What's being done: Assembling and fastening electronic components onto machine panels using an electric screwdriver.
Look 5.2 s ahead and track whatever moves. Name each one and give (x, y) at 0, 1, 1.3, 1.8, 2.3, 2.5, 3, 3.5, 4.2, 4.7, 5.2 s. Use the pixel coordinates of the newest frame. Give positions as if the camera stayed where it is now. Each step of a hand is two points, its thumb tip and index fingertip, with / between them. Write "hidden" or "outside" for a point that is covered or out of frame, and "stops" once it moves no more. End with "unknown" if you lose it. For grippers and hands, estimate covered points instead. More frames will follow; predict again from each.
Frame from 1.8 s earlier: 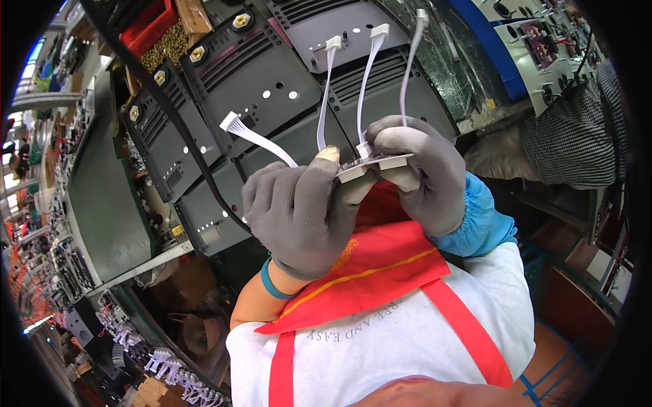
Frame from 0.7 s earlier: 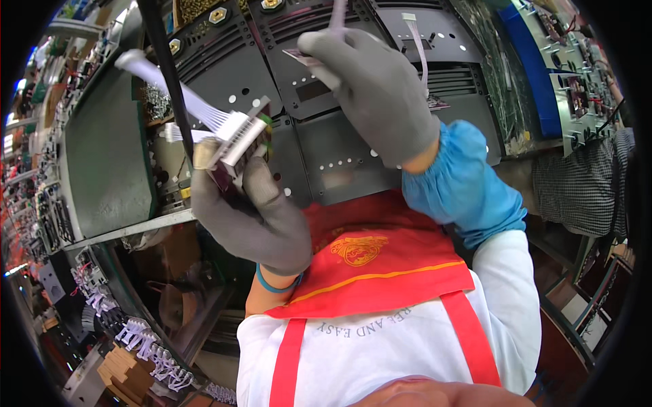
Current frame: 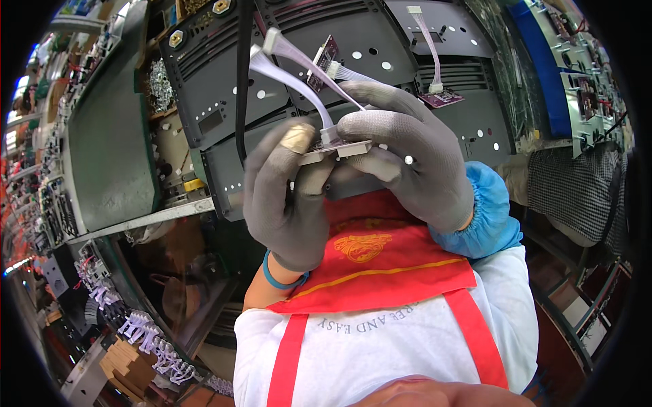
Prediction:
purple circuit board with ribbon cable: (341, 149) (131, 296) (199, 104) (199, 97) stops
purple circuit board with ribbon cable: hidden hidden hidden hidden (419, 183) (401, 175) (426, 167) (410, 180) (406, 218) (186, 216) (235, 168)
purple circuit board with ribbon cable: hidden hidden hidden hidden (448, 213) (434, 182) (465, 166) (444, 175) (449, 226) (457, 22) (414, 7)
left hand: (327, 158)/(293, 131) (101, 269)/(104, 268) (194, 129)/(184, 119) (153, 141)/(154, 128) (440, 194)/(457, 139) (410, 182)/(409, 147) (453, 205)/(432, 134) (415, 195)/(407, 159) (406, 235)/(413, 207) (174, 228)/(168, 209) (206, 188)/(213, 177)
right hand: (352, 161)/(344, 122) (454, 105)/(449, 62) outside outside (558, 123)/(511, 84) (539, 112)/(482, 63) (549, 101)/(515, 65) (431, 201)/(437, 131) (413, 223)/(397, 178) (451, 19)/outside (518, 42)/(500, 32)

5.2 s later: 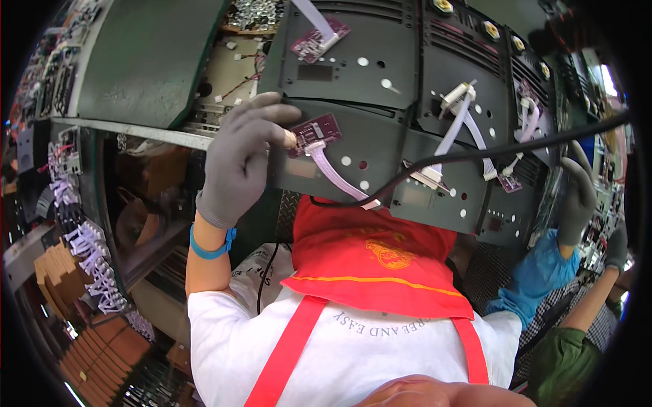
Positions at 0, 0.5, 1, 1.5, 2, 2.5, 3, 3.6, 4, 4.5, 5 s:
orange and black electric screwdriver: hidden hidden hidden hidden (605, 96) (598, 87) (601, 111) (571, 213) (581, 189) (576, 190) (587, 166)
handful of small brass screws: hidden hidden hidden hidden hidden hidden outside (449, 138) (449, 144) (451, 152) hidden
left hand: (263, 138)/(282, 132) (212, 87)/(191, 63) (245, 8)/outside outside outside outside outside (440, 88)/(488, 126) (444, 92)/(484, 137) (451, 92)/(484, 147) (429, 191)/(420, 160)

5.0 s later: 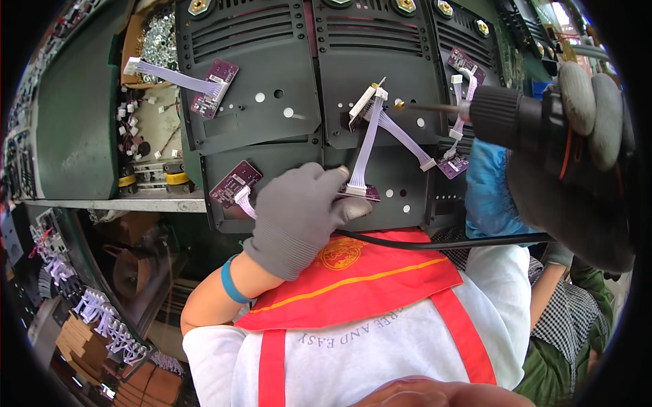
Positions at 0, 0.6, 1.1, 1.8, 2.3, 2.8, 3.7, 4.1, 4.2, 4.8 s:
purple circuit board with ribbon cable: (365, 105) (365, 105) (348, 85) (354, 117) (356, 117) (355, 118) (366, 116) stops
orange and black electric screwdriver: (545, 126) (539, 75) (538, 76) (480, 99) (460, 92) (428, 91) (463, 117) (448, 111) (464, 115) (452, 119)
left hand: (358, 200)/(343, 170) (361, 202)/(362, 159) (356, 126)/(367, 89) (348, 156)/(364, 118) (352, 157)/(366, 116) (345, 151)/(362, 122) (279, 109)/(323, 111) (294, 115)/(328, 103) (297, 115)/(328, 107) (289, 105)/(324, 103)
right hand: (588, 131)/(588, 129) (626, 156)/(608, 122) (624, 148)/(596, 96) (597, 180)/(557, 135) (557, 165)/(511, 113) (508, 148)/(477, 88) (622, 240)/(612, 197) (606, 231)/(594, 158) (621, 254)/(619, 186) (617, 263)/(602, 171)

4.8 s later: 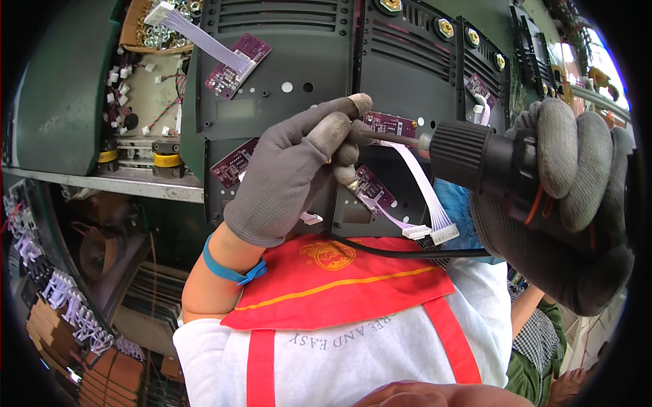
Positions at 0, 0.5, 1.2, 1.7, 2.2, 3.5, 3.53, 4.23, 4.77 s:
orange and black electric screwdriver: (517, 170) (521, 173) (519, 183) (526, 181) (512, 160) (471, 113) (462, 107) (360, 91) (394, 94)
left hand: (335, 101)/(359, 106) (337, 102)/(375, 128) (338, 108)/(384, 137) (332, 105)/(381, 130) (331, 145)/(352, 153) (224, 121)/(267, 114) (219, 120)/(265, 119) (216, 114)/(271, 115) (215, 108)/(262, 103)
right hand: (607, 292)/(607, 237) (603, 307)/(608, 250) (595, 317)/(605, 252) (606, 290)/(608, 244) (593, 281)/(593, 217) unknown

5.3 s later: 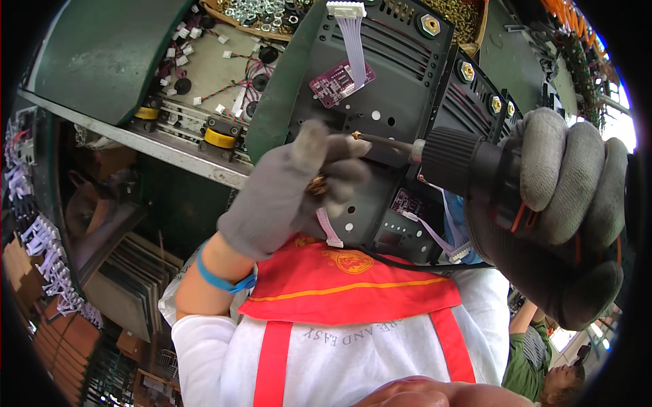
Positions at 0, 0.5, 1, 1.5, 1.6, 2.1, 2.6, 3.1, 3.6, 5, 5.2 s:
purple circuit board with ribbon cable: (341, 81) (349, 73) (329, 115) (335, 119) (334, 120) (332, 118) (334, 120) (331, 120) (331, 120) (326, 118) (341, 117)
orange and black electric screwdriver: (507, 180) (534, 146) (472, 133) (477, 133) (472, 133) (456, 135) (446, 151) (465, 141) (468, 136) (392, 94) (383, 99)
left hand: (321, 118)/(358, 147) (349, 96)/(349, 72) (332, 138)/(328, 124) (334, 143)/(335, 126) (336, 146)/(335, 127) (331, 143)/(331, 130) (334, 142)/(338, 123) (266, 115)/(294, 97) (252, 103)/(298, 124) (284, 130)/(291, 79) (295, 124)/(313, 85)

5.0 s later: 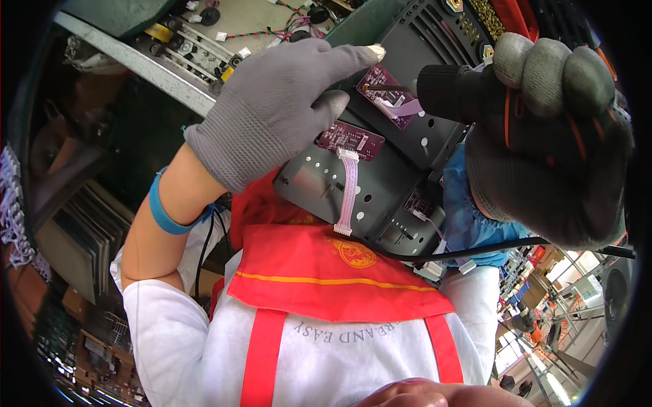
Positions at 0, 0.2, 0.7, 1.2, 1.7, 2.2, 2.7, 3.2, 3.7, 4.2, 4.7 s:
purple circuit board with ribbon cable: (388, 96) (394, 101) (401, 106) stops
purple circuit board with ribbon cable: (350, 140) (350, 140) (350, 140) (350, 140) (350, 140) (350, 140) (350, 140) (367, 140) (321, 183) (329, 182) (319, 174)
orange and black electric screwdriver: (509, 107) (506, 108) (482, 114) (537, 164) (541, 195) (534, 205) (523, 217) (534, 237) (446, 273) (424, 261) (392, 261)
left hand: (339, 92)/(374, 44) (347, 91)/(379, 60) (360, 91)/(359, 81) (327, 77)/(352, 64) (368, 81)/(375, 123) (364, 96)/(389, 126) (363, 108)/(372, 115) (344, 154)/(377, 133) (298, 200)/(318, 187) (305, 194)/(321, 183) (299, 194)/(322, 179)
right hand: (615, 149)/(582, 96) (605, 133)/(553, 73) (582, 193)/(538, 117) (605, 267)/(603, 223) (589, 326)/(594, 282) (580, 338)/(588, 287) (572, 347)/(579, 300) (568, 327)/(573, 287) (470, 365)/(481, 314) (464, 359)/(468, 307) (416, 344)/(421, 292)

